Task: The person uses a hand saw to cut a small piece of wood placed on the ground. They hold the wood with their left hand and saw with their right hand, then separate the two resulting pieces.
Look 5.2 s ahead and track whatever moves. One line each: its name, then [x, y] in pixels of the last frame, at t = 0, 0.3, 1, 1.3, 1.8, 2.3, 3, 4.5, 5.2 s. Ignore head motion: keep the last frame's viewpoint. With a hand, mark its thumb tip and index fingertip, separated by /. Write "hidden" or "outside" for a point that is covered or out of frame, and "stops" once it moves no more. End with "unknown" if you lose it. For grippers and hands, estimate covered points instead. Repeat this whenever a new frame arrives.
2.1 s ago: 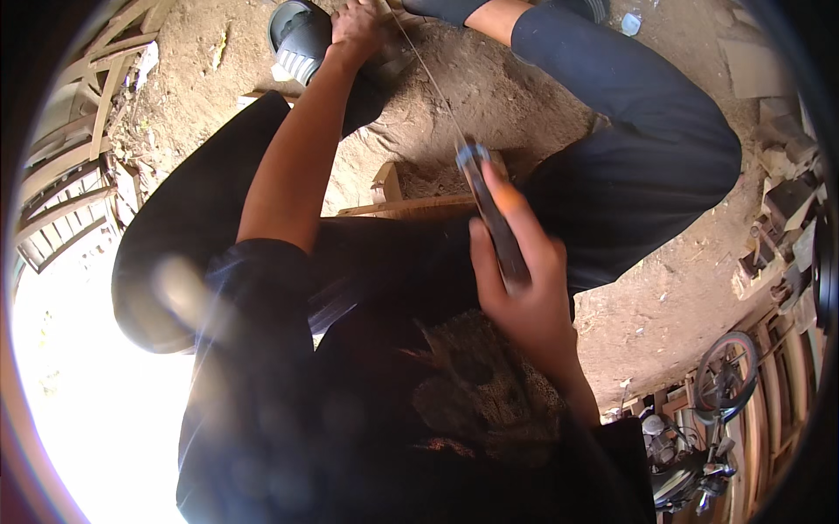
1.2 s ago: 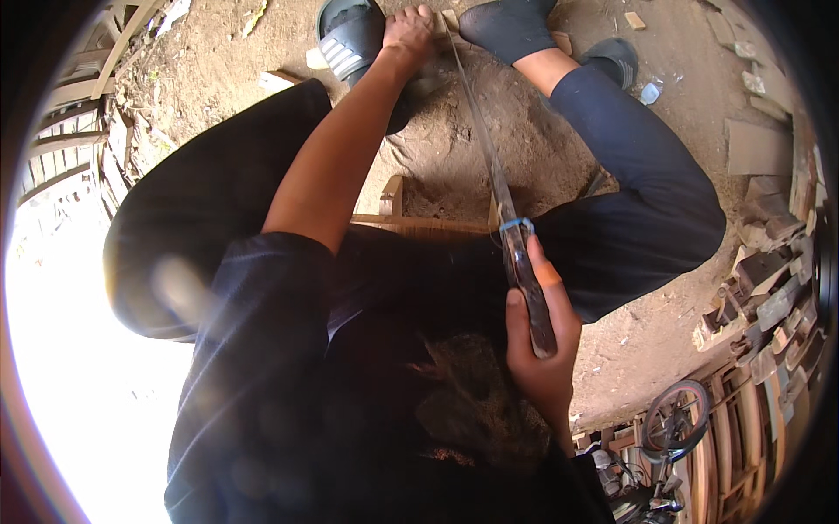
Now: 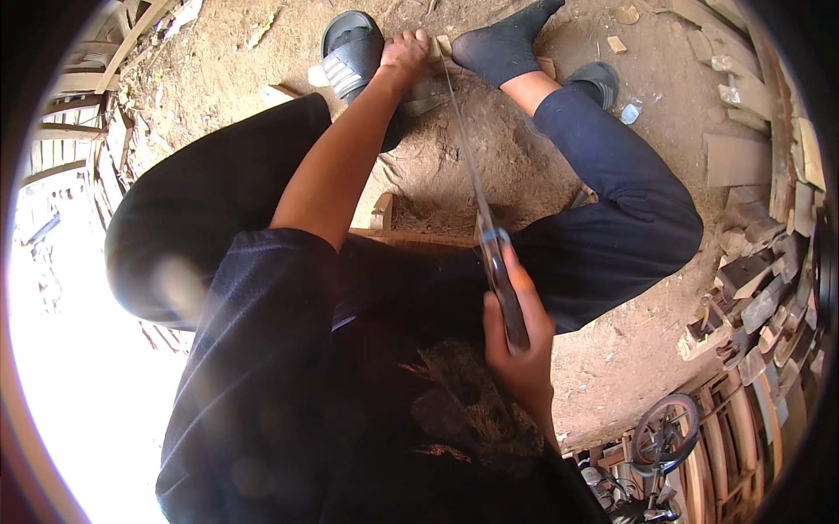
hand saw with wooden handle: [482, 207] [491, 182] [490, 212] [485, 211] [474, 157] [490, 213] [497, 202] [502, 215] [501, 220]
right hand: [492, 286]/[508, 236] [511, 269]/[528, 219] [497, 289]/[515, 239] [493, 294]/[511, 242] [484, 242]/[502, 191] [496, 301]/[515, 246] [502, 286]/[521, 232] [504, 296]/[525, 245] [510, 302]/[528, 252]

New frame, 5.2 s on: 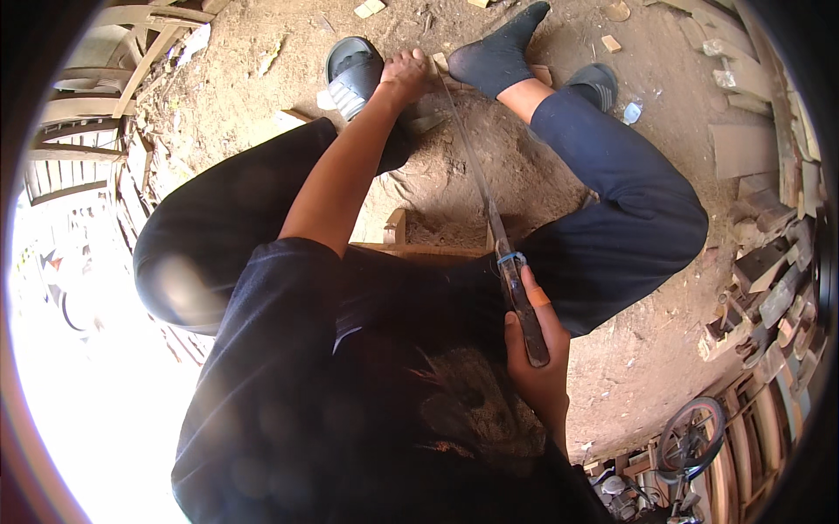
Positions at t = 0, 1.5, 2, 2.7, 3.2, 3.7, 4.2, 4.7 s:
hand saw with wooden handle: [497, 227] [479, 175] [497, 223] [488, 206] [486, 201] [506, 220] [515, 210] [506, 209]
right hand: [510, 305]/[524, 256] [491, 270]/[502, 219] [508, 304]/[526, 254] [506, 289]/[519, 239] [507, 287]/[518, 238] [534, 308]/[546, 262] [538, 307]/[551, 259] [530, 304]/[541, 255]

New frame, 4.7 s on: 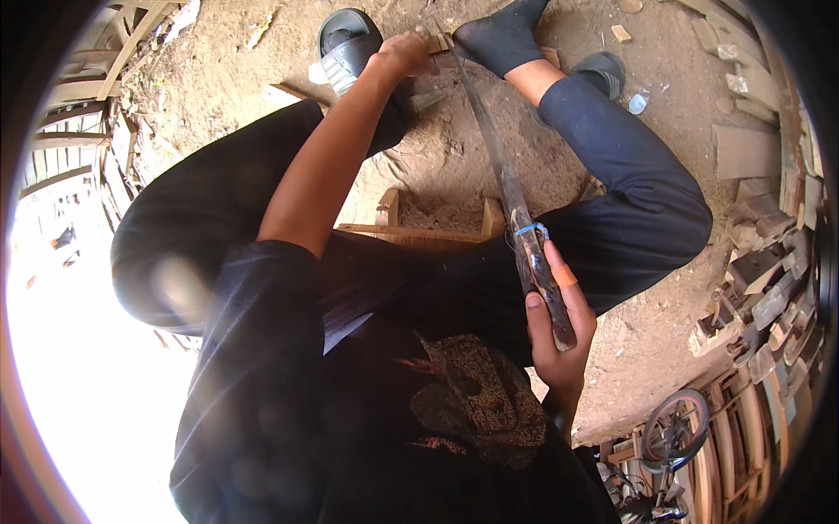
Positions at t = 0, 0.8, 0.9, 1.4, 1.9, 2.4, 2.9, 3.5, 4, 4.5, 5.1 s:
hand saw with wooden handle: [514, 196] [503, 228] [498, 224] [484, 188] [496, 214] [484, 185] [494, 188] [494, 202] [506, 215] [605, 214] hidden
right hand: [535, 299]/[548, 248] [516, 320]/[538, 265] [514, 317]/[535, 261] [490, 287]/[507, 235] [503, 308]/[526, 254] [496, 277]/[514, 233] [504, 275]/[525, 226] [506, 287]/[524, 239] [515, 315]/[535, 265] [614, 344]/[638, 288] unknown

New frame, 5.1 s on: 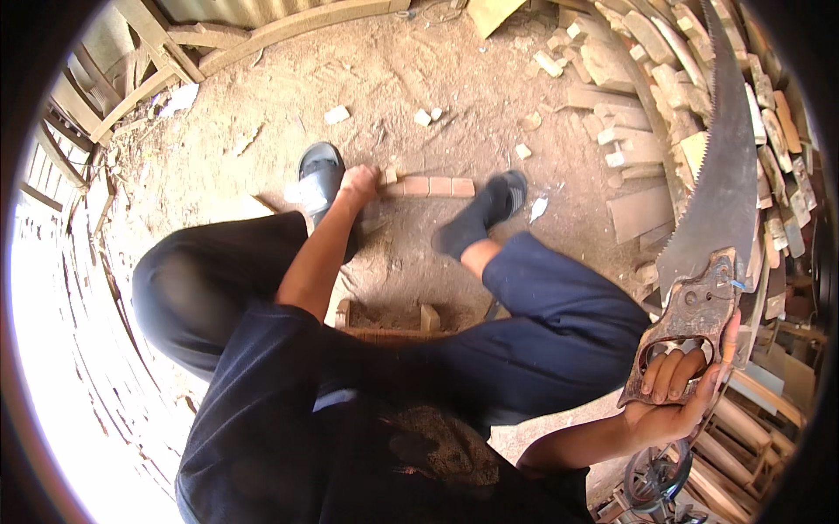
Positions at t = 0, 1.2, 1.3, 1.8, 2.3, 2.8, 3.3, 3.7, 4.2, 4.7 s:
hand saw with wooden handle: [714, 229] [588, 188] [572, 184] [528, 177] [476, 170] [472, 175] [471, 178] [455, 249] [434, 243] [407, 259]
small pale piece of wood: [381, 178] [396, 185] [395, 185] [389, 186] [391, 188] [390, 186] [390, 187] [396, 188] [388, 186] [388, 186]
left hand: [380, 194]/[372, 179] [395, 203]/[388, 183] [395, 206]/[387, 183] [392, 197]/[384, 179] [389, 201]/[386, 179] [389, 202]/[384, 180] [398, 202]/[385, 181] [406, 206]/[389, 185] [387, 157]/[387, 144] [556, 158]/[550, 148]
right hand: [724, 370]/[732, 318] [629, 269]/[622, 235] [618, 261]/[609, 229] [569, 230]/[567, 208] [501, 242]/[507, 203] [496, 251]/[504, 206] [497, 250]/[503, 210] [474, 315]/[483, 283] [409, 303]/[438, 270] [382, 312]/[414, 270]

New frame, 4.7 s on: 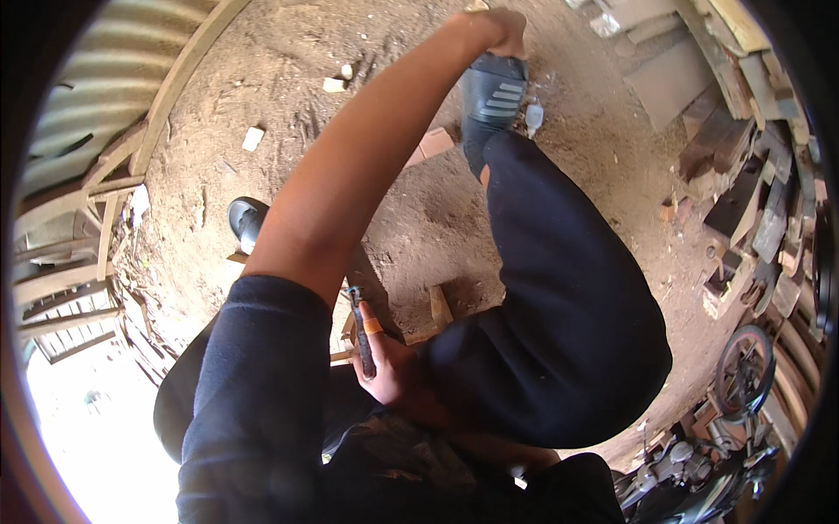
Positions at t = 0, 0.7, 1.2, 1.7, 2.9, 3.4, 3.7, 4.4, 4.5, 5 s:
hand saw with wooden handle: [361, 286] [368, 286] [350, 275] [351, 272] [353, 281] [359, 277] [389, 244] [361, 261] [366, 259] [372, 266]
small pale piece of wood: [330, 185] [330, 185] [330, 185] [330, 185] [330, 185] [330, 185] [330, 185] [343, 167] [348, 164] [341, 178]
left hand: [518, 51]/[507, 40] [521, 58]/[503, 44] [480, 60]/[470, 49] [477, 46]/[472, 46] [514, 57]/[505, 49] [505, 51]/[506, 40] [325, 155]/[313, 129] [359, 184]/[340, 173] [365, 185]/[343, 172] [356, 193]/[338, 188]
right hand: [359, 350]/[366, 302] [357, 347]/[370, 297] [353, 352]/[360, 303] [354, 346]/[363, 301] [355, 348]/[364, 299] [370, 346]/[375, 301] [410, 322]/[418, 276] [392, 329]/[399, 288] [396, 329]/[401, 288] [408, 336]/[412, 292]

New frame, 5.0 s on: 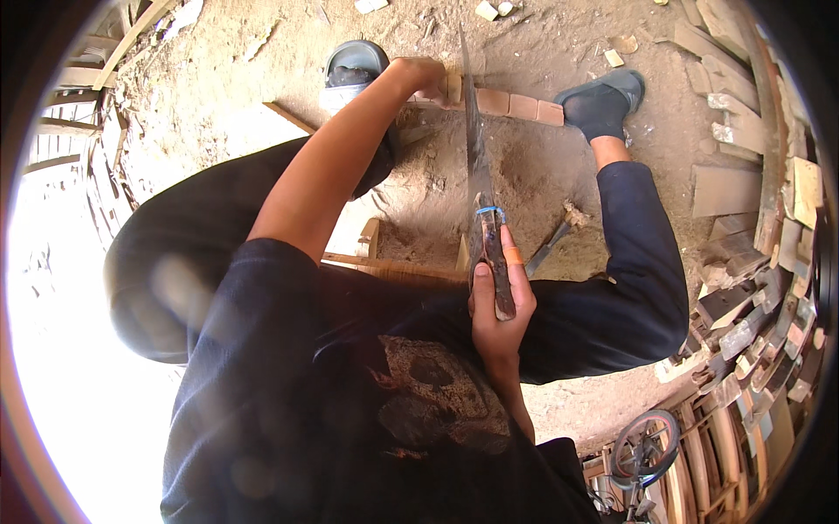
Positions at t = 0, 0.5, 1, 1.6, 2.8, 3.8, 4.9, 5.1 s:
hand saw with wooden handle: [481, 183] [478, 185] [488, 193] [474, 202] [481, 253] [485, 252] [489, 245] [491, 261]
left hand: [449, 110]/[430, 95] [440, 108]/[436, 86] [447, 102]/[438, 78] [447, 93]/[445, 78] [450, 109]/[440, 79] [447, 103]/[439, 79] [440, 103]/[441, 78] [438, 101]/[436, 75]
right hand: [484, 268]/[506, 228] [482, 266]/[504, 226] [486, 278]/[506, 242] [473, 278]/[498, 241] [482, 337]/[505, 299] [480, 328]/[500, 289] [488, 327]/[510, 289] [487, 338]/[510, 301]

